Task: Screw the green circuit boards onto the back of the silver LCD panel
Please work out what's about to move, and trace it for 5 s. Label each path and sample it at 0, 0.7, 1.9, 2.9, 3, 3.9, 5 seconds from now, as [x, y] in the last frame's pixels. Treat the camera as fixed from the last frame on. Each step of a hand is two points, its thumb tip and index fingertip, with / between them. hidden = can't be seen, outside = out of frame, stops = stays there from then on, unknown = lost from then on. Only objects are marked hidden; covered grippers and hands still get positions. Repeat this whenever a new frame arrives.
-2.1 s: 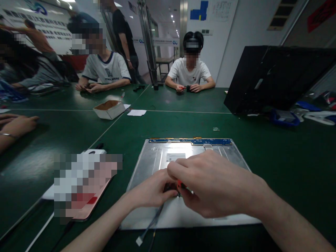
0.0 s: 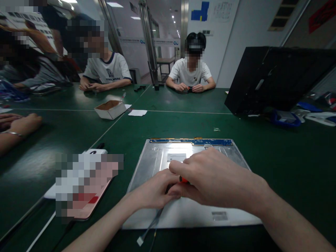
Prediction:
right hand: [175, 189]/[179, 181] [180, 192]/[180, 183] [183, 193]/[180, 183] [182, 187]/[181, 184] [183, 191]/[182, 184] stops

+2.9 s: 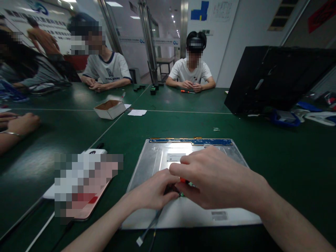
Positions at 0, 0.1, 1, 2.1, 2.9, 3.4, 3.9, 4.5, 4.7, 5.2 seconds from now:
right hand: [181, 187]/[181, 183] [183, 190]/[182, 184] [180, 190]/[181, 183] [182, 192]/[181, 184] [184, 188]/[181, 182] [182, 185]/[182, 181] [187, 191]/[182, 183] [185, 188]/[181, 183] [181, 185]/[181, 181] [183, 182]/[186, 179]

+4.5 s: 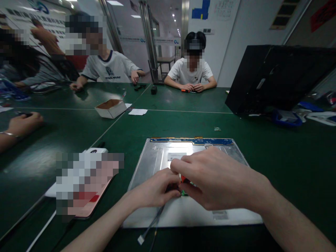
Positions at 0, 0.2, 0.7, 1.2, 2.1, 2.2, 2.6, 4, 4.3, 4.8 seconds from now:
orange and black screwdriver: [183, 179] [185, 179] [188, 176] [188, 176] [190, 174] [194, 168] [201, 142] [220, 148] [226, 143] [224, 142]
left hand: [178, 194]/[180, 195] [178, 194]/[179, 195] [179, 194]/[180, 195] [178, 194]/[179, 194] [180, 196]/[180, 194] [180, 196]/[180, 194] [179, 179]/[178, 181] [189, 160]/[193, 162] [211, 170]/[215, 173] [212, 169]/[213, 170]
right hand: [187, 188]/[182, 182] [182, 184]/[182, 181] [184, 181]/[187, 178] [184, 182]/[188, 179] [184, 183]/[189, 176] [190, 177]/[196, 169] [206, 144]/[214, 141] [223, 150]/[221, 146] [229, 145]/[228, 142] [229, 144]/[229, 143]

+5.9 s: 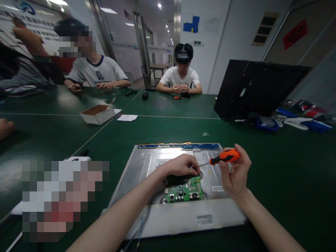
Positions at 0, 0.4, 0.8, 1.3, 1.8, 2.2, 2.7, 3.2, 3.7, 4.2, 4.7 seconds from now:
orange and black screwdriver: [219, 159] [214, 161] [214, 161] [211, 161] stops
right hand: [221, 162]/[236, 146] [214, 163]/[223, 144] [214, 163]/[223, 145] [211, 163]/[219, 146] [208, 164]/[219, 146] stops

